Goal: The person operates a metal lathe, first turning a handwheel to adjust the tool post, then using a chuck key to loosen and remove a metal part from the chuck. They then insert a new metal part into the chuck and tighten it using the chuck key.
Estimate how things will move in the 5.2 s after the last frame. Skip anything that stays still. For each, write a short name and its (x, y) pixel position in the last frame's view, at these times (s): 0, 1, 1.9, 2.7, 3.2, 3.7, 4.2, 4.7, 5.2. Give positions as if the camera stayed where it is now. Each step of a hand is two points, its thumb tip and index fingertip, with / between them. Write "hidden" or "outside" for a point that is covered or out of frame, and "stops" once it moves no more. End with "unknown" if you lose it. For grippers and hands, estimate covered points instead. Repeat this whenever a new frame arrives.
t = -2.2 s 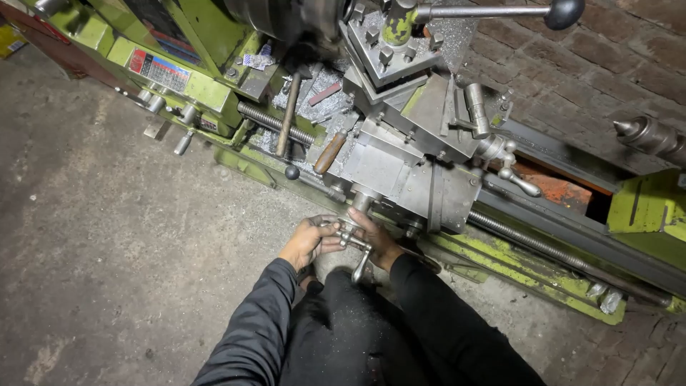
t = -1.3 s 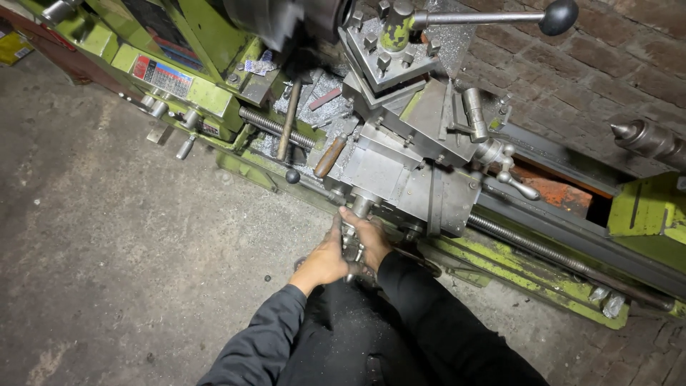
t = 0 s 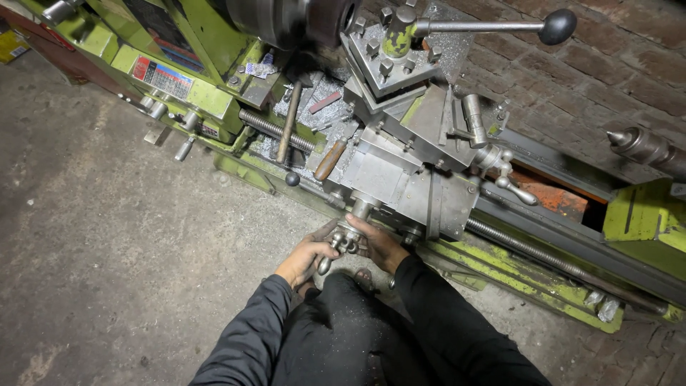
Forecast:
left hand: (338, 255)/(337, 222) (334, 232)/(334, 221) (333, 229)/(338, 227) (357, 244)/(330, 226) (367, 251)/(329, 227) (358, 236)/(328, 226) (348, 230)/(336, 225) (323, 224)/(335, 234) (315, 222)/(346, 236)
right hand: (336, 211)/(342, 219) (339, 209)/(352, 227) (344, 218)/(345, 218) (343, 209)/(351, 216) (334, 209)/(344, 220) (340, 207)/(360, 213) (339, 207)/(359, 214) (335, 207)/(351, 216) (330, 209)/(342, 219)

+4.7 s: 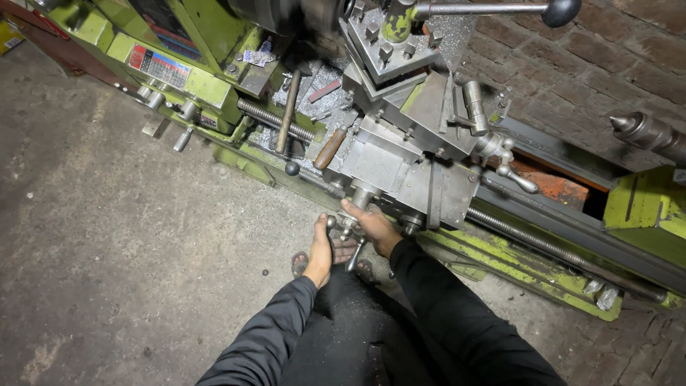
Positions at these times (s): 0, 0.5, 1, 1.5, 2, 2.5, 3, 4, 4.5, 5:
left hand: (322, 215)/(334, 225) (315, 214)/(345, 227) (315, 219)/(350, 229) (350, 222)/(345, 239) (358, 273)/(342, 230) (344, 264)/(344, 229) (332, 250)/(345, 228) (372, 265)/(343, 217) (375, 250)/(334, 214) (371, 236)/(337, 212)
right hand: (334, 199)/(350, 208) (330, 200)/(341, 211) (344, 206)/(347, 209) (339, 204)/(348, 209) (331, 199)/(352, 209) (338, 198)/(357, 207) (347, 206)/(358, 213) (333, 198)/(350, 218) (334, 204)/(348, 225) (336, 204)/(350, 221)

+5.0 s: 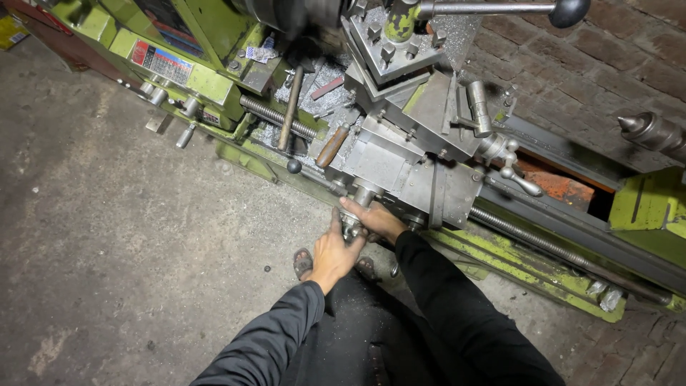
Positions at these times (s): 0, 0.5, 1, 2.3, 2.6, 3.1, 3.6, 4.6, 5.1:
left hand: (372, 234)/(338, 210) (347, 221)/(340, 210) (330, 215)/(341, 222) (354, 229)/(323, 215) (367, 263)/(339, 222) (356, 253)/(332, 219) (335, 238)/(340, 220) (330, 230)/(329, 228) (358, 242)/(339, 218)
right hand: (337, 202)/(351, 219) (340, 199)/(349, 213) (338, 198)/(347, 213) (353, 201)/(364, 209) (341, 200)/(356, 210) (348, 202)/(367, 211) (343, 199)/(354, 207) (347, 204)/(352, 204) (356, 202)/(368, 209)

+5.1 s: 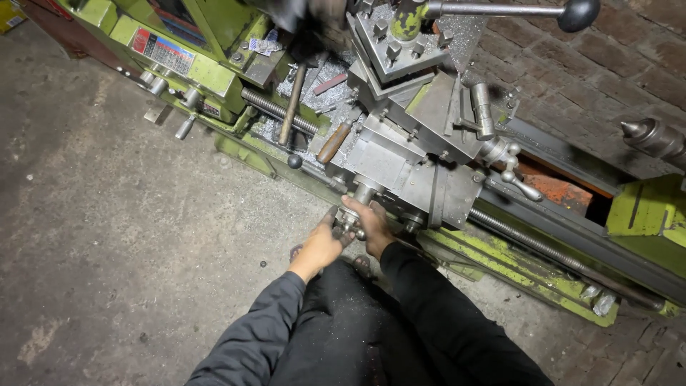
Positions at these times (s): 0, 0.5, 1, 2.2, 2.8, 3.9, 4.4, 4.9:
left hand: (355, 239)/(336, 214) (372, 238)/(338, 212) (364, 223)/(342, 213) (326, 208)/(336, 211) (325, 211)/(333, 216) (351, 261)/(335, 221) (337, 247)/(338, 215) (328, 238)/(338, 216)
right hand: (354, 199)/(366, 206) (335, 194)/(354, 204) (342, 194)/(360, 203) (332, 194)/(348, 205) (340, 195)/(348, 201) (338, 194)/(365, 203) (339, 194)/(355, 204) (340, 192)/(353, 202)

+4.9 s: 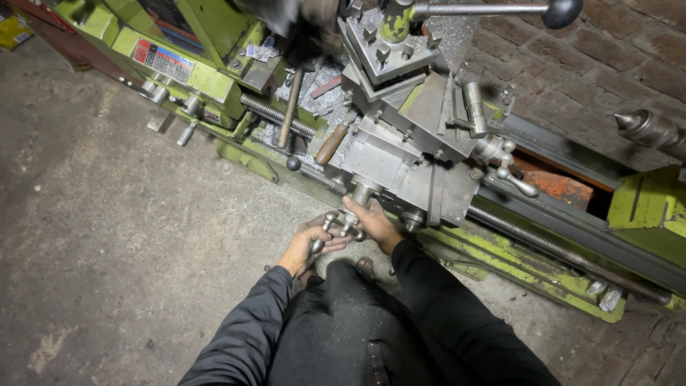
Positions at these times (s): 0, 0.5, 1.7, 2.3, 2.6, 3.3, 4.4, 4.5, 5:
left hand: (330, 238)/(339, 216) (341, 231)/(317, 206) (376, 246)/(336, 207) (377, 240)/(338, 202) (372, 230)/(340, 201) (348, 217)/(335, 200) (326, 207)/(322, 208) (324, 208)/(321, 203) (373, 261)/(334, 210)
right hand: (340, 192)/(354, 202) (341, 194)/(365, 207) (329, 192)/(359, 211) (340, 195)/(364, 207) (332, 194)/(343, 207) (340, 190)/(354, 198) (337, 197)/(355, 218) stops

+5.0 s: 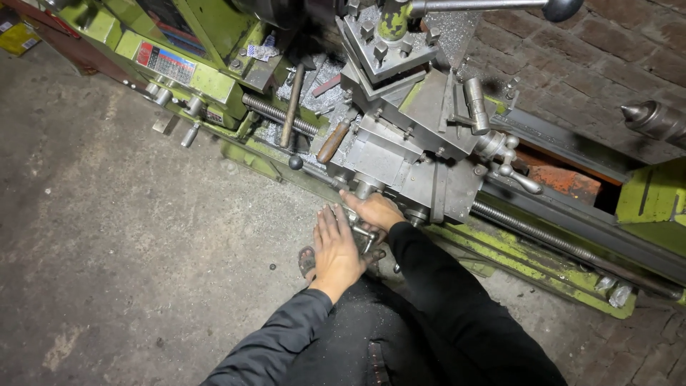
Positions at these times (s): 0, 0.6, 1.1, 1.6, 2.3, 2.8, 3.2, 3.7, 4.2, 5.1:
left hand: (377, 259)/(336, 209) (373, 254)/(336, 205) (371, 250)/(341, 209) (363, 241)/(338, 206) (344, 227)/(343, 211) (331, 223)/(334, 216) (329, 220)/(326, 218) (367, 241)/(331, 206) (378, 246)/(337, 204) (369, 232)/(339, 206)

